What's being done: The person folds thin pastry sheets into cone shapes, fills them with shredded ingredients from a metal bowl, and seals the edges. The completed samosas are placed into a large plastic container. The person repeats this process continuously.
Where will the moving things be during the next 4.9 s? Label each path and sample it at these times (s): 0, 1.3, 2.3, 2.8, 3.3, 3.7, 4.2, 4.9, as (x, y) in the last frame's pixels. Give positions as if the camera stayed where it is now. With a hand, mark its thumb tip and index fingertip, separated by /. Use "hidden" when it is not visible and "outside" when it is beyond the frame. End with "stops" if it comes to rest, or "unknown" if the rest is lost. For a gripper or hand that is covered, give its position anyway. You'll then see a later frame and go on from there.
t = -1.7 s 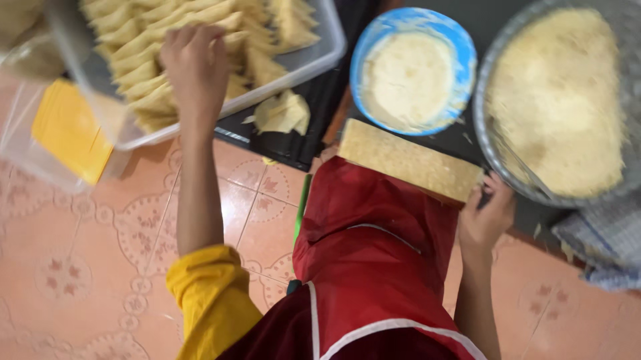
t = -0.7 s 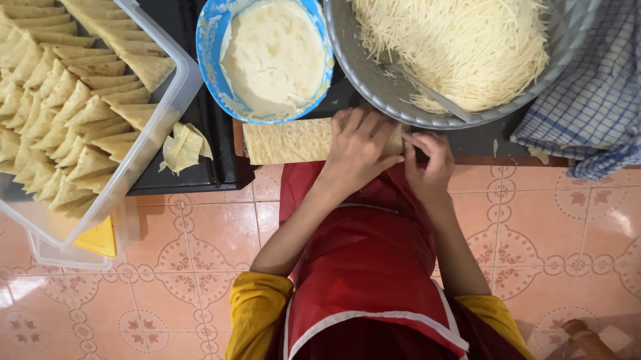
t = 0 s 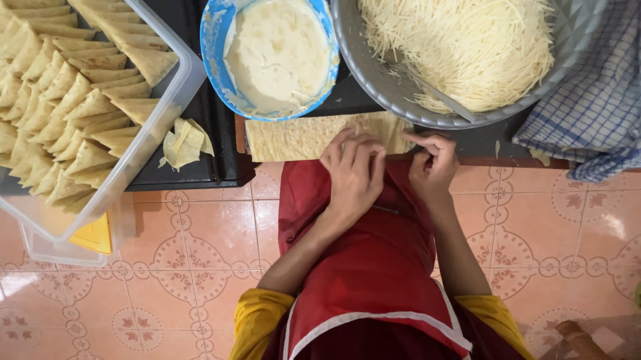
thin pastry sheet: (325, 136) (317, 153) (310, 155) (290, 179) (304, 149) (292, 210) (271, 247) (266, 323)
left hand: (381, 153)/(378, 145) (285, 168)/(284, 169) (312, 194)/(310, 190) (278, 167)/(282, 149) (289, 166)/(284, 126) (284, 188)/(289, 169) (258, 238)/(257, 228) (247, 305)/(264, 295)
right hand: (424, 147)/(429, 140) (379, 155)/(403, 139) (361, 167)/(398, 147) (351, 134)/(401, 83) (346, 130)/(386, 80) (350, 173)/(383, 114) (323, 219)/(324, 154) (320, 232)/(320, 211)

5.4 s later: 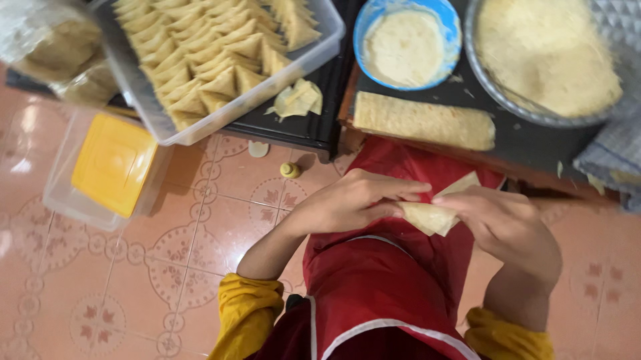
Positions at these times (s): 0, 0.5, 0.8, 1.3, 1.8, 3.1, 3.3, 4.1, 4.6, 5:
thin pastry sheet: (437, 210) (414, 203) (394, 145) (451, 80) (443, 68) (443, 36) (440, 35) (454, 36) (459, 25) (467, 19)
metal spoon: (521, 100) (521, 100) (521, 100) (521, 100) (515, 93) (567, 26) (584, 20) (603, 20) (546, 66) (548, 63)
left hand: (395, 217)/(422, 190) (400, 237)/(425, 205) (399, 183)/(405, 150) (470, 101)/(478, 86) (472, 86)/(475, 69) (459, 64)/(452, 26) (456, 64)/(450, 28) (470, 64)/(465, 29) (476, 54)/(468, 14) (483, 46)/(477, 12)
right hand: (454, 209)/(445, 200) (520, 144)/(531, 131) (570, 87)/(580, 69) (581, 82)/(589, 54) (517, 109)/(514, 82) (585, 58)/(576, 47) (622, 51)/(606, 36) (615, 78)/(607, 56) (566, 81)/(551, 54) (560, 86)/(556, 80)

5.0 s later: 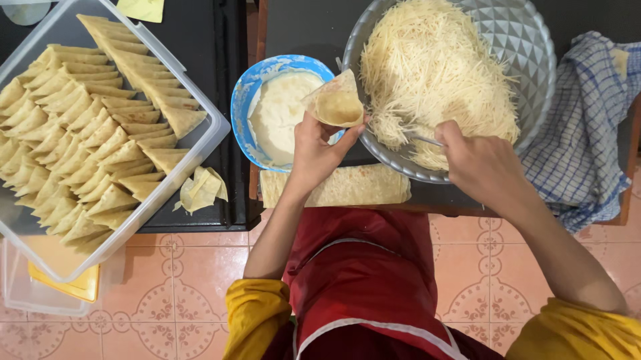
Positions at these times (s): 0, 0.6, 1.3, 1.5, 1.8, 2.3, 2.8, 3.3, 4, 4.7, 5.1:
thin pastry sheet: (337, 102) (354, 107) (421, 109) (408, 105) (422, 113) (434, 114) (443, 111) (456, 101) (436, 104) (439, 100) (429, 145)
metal spoon: (423, 139) (432, 152) (487, 104) (490, 108) (459, 150) (417, 150) stops
left hand: (360, 125)/(345, 94) (374, 132)/(360, 101) (428, 139)/(419, 95) (410, 130)/(408, 89) (422, 142)/(429, 99) (437, 155)/(442, 109) (427, 104)/(434, 88) (438, 111)/(453, 54) (434, 144)/(439, 134) (421, 121)/(427, 109) (423, 139)/(429, 126)
right hand: (449, 144)/(444, 138) (456, 155)/(461, 145) (519, 135)/(531, 142) (515, 129)/(525, 130) (434, 145)/(454, 113) (448, 133)/(453, 103) (454, 126)/(448, 111) (460, 115)/(464, 88) (453, 116)/(476, 80) (441, 121)/(489, 85) (447, 121)/(480, 85)

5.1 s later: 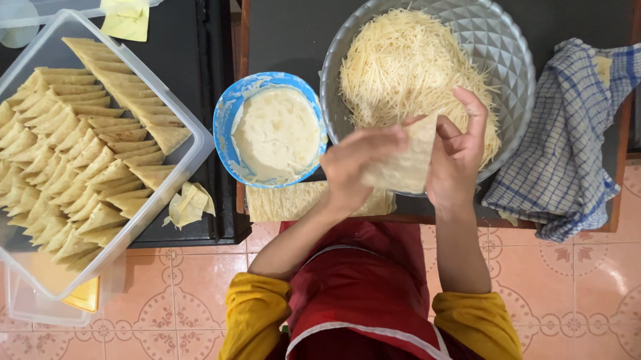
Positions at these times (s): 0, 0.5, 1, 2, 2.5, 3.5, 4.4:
thin pastry sheet: (406, 155) (402, 152) (425, 142) (416, 166) (382, 187) (245, 192) (253, 207)
left hand: (398, 150)/(403, 137) (398, 165)/(394, 151) (393, 150)/(394, 129) (419, 130)/(413, 129) (372, 177)/(377, 161) (256, 206)/(244, 181) (256, 225)/(249, 183)
right hand: (424, 130)/(457, 92) (417, 151)/(426, 108) (419, 149)/(460, 124) (418, 169)/(459, 142) (387, 189)/(415, 151) (262, 127)/(275, 133) (311, 137)/(265, 183)

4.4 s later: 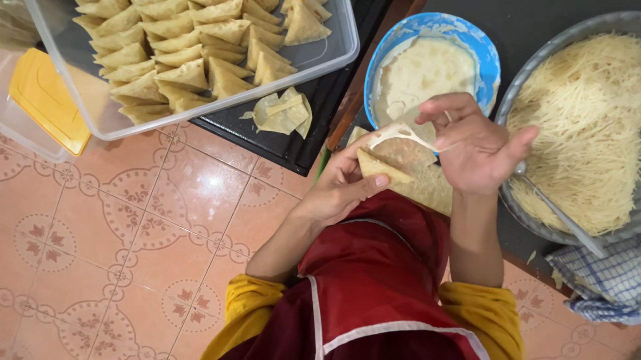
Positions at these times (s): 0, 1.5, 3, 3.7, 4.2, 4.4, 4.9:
thin pastry sheet: (386, 160) (410, 175) (396, 159) (239, 78) (235, 49) (233, 50) (225, 55)
thin pastry sheet: hidden hidden hidden (401, 170) (417, 175) (415, 174) (408, 176)
left hand: (384, 180)/(391, 134) (387, 191)/(400, 148) (399, 164)/(399, 140) (264, 88)/(249, 63) (227, 52)/(229, 43) (227, 49)/(225, 44) (414, 200)/(418, 159)
right hand: (527, 132)/(435, 148) (431, 159)/(465, 127) (424, 170)/(451, 152) (445, 181)/(456, 169) (471, 199)/(481, 192) (472, 201)/(482, 188) (421, 182)/(444, 160)

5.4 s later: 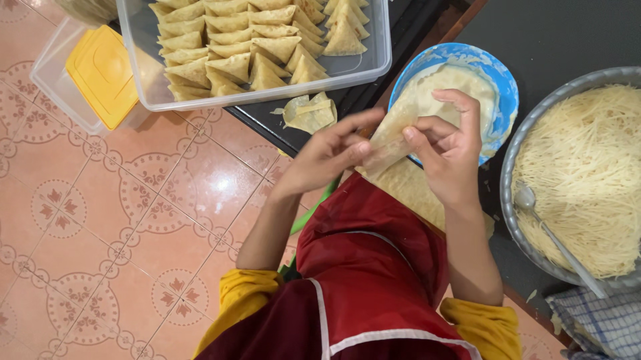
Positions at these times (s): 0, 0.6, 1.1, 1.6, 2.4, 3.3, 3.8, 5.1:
thin pastry sheet: (393, 135) (383, 152) (371, 153) (350, 187) (387, 215) (437, 186) (428, 184) (574, 181)
metal spoon: (557, 241) (557, 241) (557, 241) (557, 241) (568, 233) (586, 232) (565, 210) outside
left hand: (371, 150)/(380, 115) (351, 145)/(359, 133) (345, 163)/(364, 136) (330, 197)/(340, 185) (408, 250)/(420, 233) (455, 220)/(466, 207) (447, 215)/(455, 200) (548, 205)/(601, 165)
right hand: (407, 131)/(436, 94) (402, 157)/(424, 128) (373, 156)/(387, 140) (371, 176)/(347, 166) (556, 262)/(563, 230) (579, 266)/(575, 244) (546, 218)/(544, 213) (638, 272)/outside

